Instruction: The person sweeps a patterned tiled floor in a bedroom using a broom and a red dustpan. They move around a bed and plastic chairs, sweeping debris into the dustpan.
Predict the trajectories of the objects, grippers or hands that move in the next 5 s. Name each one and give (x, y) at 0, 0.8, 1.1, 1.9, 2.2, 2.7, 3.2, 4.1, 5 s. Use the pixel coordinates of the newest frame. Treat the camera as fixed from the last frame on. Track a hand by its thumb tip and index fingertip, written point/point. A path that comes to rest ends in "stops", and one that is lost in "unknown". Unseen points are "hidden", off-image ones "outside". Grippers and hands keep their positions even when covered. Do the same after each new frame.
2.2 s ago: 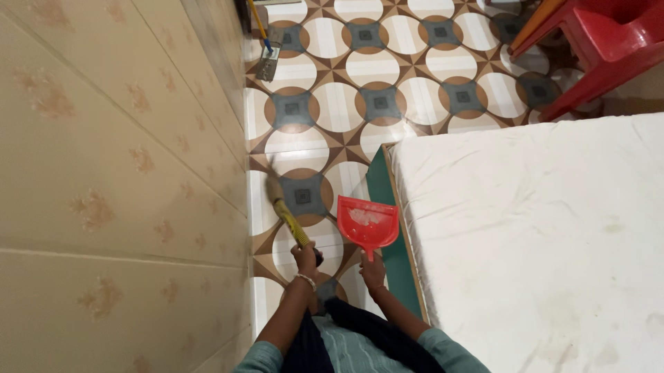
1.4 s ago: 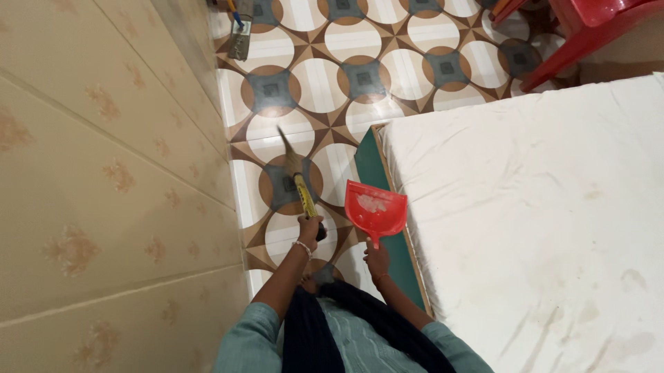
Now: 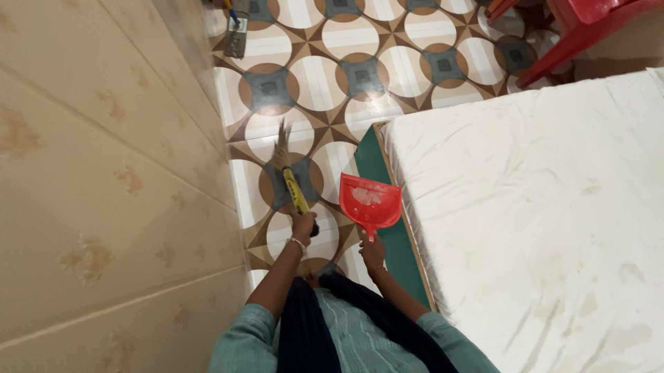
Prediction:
grass broom with yellow handle: (289, 178) (266, 166) (240, 156) (288, 118) (289, 90) (268, 122) (332, 85) (339, 73) (350, 85)
red plastic dustpan: (370, 203) (336, 167) (329, 158) (349, 128) (350, 121) (356, 112) (386, 107) (392, 95) (377, 90)
left hand: (317, 208)/(301, 204) (279, 202)/(269, 198) (268, 189)/(255, 187) (309, 143)/(299, 146) (295, 124)/(293, 127) (298, 133)/(279, 142) (343, 108)/(340, 113) (328, 91)/(326, 94) (347, 95)/(344, 91)
right hand: (363, 229)/(362, 231) (330, 192)/(332, 202) (325, 182)/(327, 190) (345, 149)/(344, 158) (345, 141)/(346, 150) (352, 131)/(352, 142) (378, 123)/(373, 132) (379, 106)/(376, 114) (361, 101)/(357, 111)

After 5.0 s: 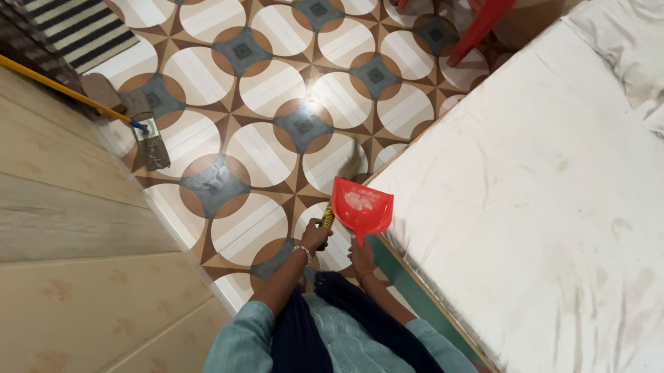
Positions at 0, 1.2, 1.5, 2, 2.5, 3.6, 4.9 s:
grass broom with yellow handle: (329, 212) (283, 165) (310, 196) (280, 132) (285, 113) (306, 106) (310, 74)
red plastic dustpan: (362, 208) (340, 194) (339, 183) (338, 153) (353, 137) (364, 123) (349, 104)
left hand: (333, 230)/(324, 220) (299, 206)/(286, 196) (313, 205)/(306, 198) (285, 164)/(276, 161) (303, 148)/(290, 146) (308, 136)/(297, 131) (294, 98)/(290, 97)
right hand: (353, 233)/(351, 240) (330, 218)/(328, 225) (330, 206)/(328, 214) (331, 175)/(331, 184) (345, 157)/(343, 168) (353, 139)/(348, 149) (335, 114)/(328, 126)

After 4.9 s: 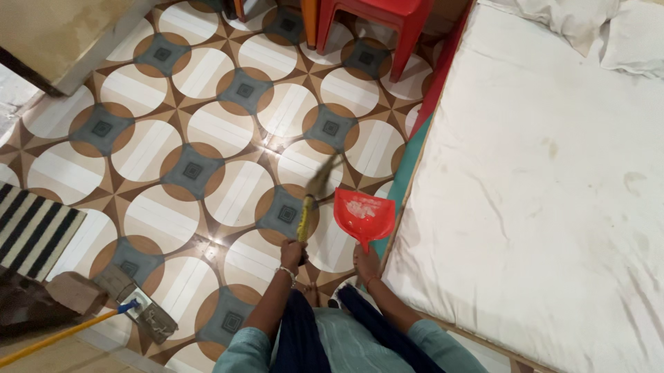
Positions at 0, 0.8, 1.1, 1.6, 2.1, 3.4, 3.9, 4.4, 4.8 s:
grass broom with yellow handle: (308, 204) (334, 206) (325, 232) (263, 211) (322, 194) (343, 158) (386, 173) (318, 160) (374, 149)
red plastic dustpan: (364, 217) (373, 227) (363, 225) (348, 229) (372, 222) (422, 161) (422, 163) (414, 157) (414, 151)
left hand: (306, 240)/(299, 237) (332, 241)/(321, 230) (322, 251)/(317, 256) (278, 236)/(277, 240) (337, 235)/(334, 237) (374, 175)/(368, 177) (386, 197)/(382, 200) (350, 182)/(338, 184) (391, 172)/(388, 176)
right hand: (358, 238)/(355, 249) (364, 248)/(362, 250) (354, 246)/(353, 254) (343, 254)/(342, 263) (363, 244)/(359, 249) (411, 179)/(405, 189) (411, 178)/(404, 187) (403, 172)/(397, 181) (404, 169)/(398, 178)

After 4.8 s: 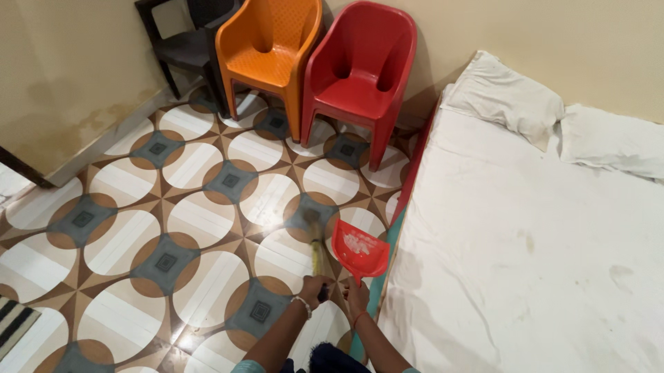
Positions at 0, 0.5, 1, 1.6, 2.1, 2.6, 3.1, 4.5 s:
grass broom with yellow handle: (316, 250) (325, 263) (259, 250) (323, 226) (270, 209) (256, 191) (317, 227) (331, 221)
red plastic dustpan: (360, 250) (374, 255) (367, 247) (353, 234) (333, 217) (329, 210) (345, 218) (359, 226)
left hand: (334, 274)/(331, 278) (322, 290)/(319, 292) (282, 273)/(267, 272) (317, 250)/(315, 250) (262, 242)/(256, 234) (272, 221)/(262, 218) (310, 244)/(308, 242) (325, 241)/(322, 240)
right hand: (350, 270)/(346, 278) (364, 272)/(360, 281) (357, 264)/(353, 274) (341, 246)/(336, 256) (320, 231)/(318, 242) (316, 229)/(314, 235) (330, 233)/(327, 242) (343, 243)/(340, 251)

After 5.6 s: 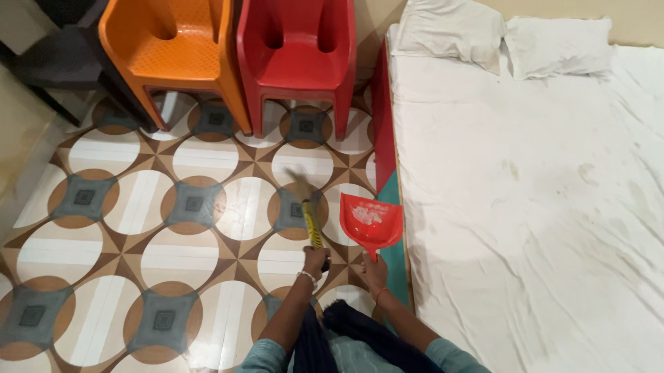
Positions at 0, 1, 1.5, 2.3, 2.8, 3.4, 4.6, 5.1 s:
grass broom with yellow handle: (308, 210) (277, 219) (328, 178) (298, 192) (265, 218) (295, 212) (284, 179) (219, 195)
red plastic dustpan: (371, 222) (372, 197) (387, 179) (378, 169) (350, 175) (324, 182) (306, 155) (281, 152)
left hand: (331, 248)/(318, 243) (305, 237)/(287, 233) (357, 207)/(344, 198) (319, 220)/(318, 213) (307, 221)/(303, 217) (303, 242)/(305, 238) (296, 201)/(296, 194) (239, 235)/(240, 226)
right hand: (364, 249)/(363, 256) (368, 221)/(367, 228) (385, 203)/(386, 202) (379, 193)/(379, 194) (352, 199)/(353, 206) (329, 206)/(331, 213) (309, 178)/(311, 186) (284, 173)/(287, 181)

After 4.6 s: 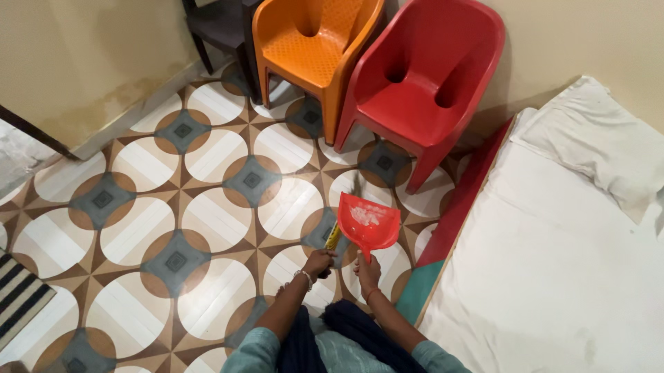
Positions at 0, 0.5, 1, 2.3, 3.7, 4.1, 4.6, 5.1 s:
grass broom with yellow handle: (335, 232) (273, 213) (234, 186) (211, 185) (204, 176) (256, 150) (259, 145) (231, 138)
red plastic dustpan: (368, 222) (347, 205) (323, 184) (293, 182) (300, 176) (303, 163) (306, 132) (305, 122)
left hand: (335, 260)/(339, 252) (270, 259)/(275, 250) (260, 214)/(260, 207) (239, 213)/(240, 209) (232, 197)/(233, 194) (272, 183)/(273, 176) (262, 170)/(267, 167) (259, 153)/(258, 150)
right hand: (359, 246)/(356, 253) (339, 228)/(338, 235) (316, 208)/(319, 211) (286, 206)/(289, 210) (290, 199)/(292, 204) (294, 184)/(294, 190) (299, 150)/(301, 160) (301, 142)/(303, 150)

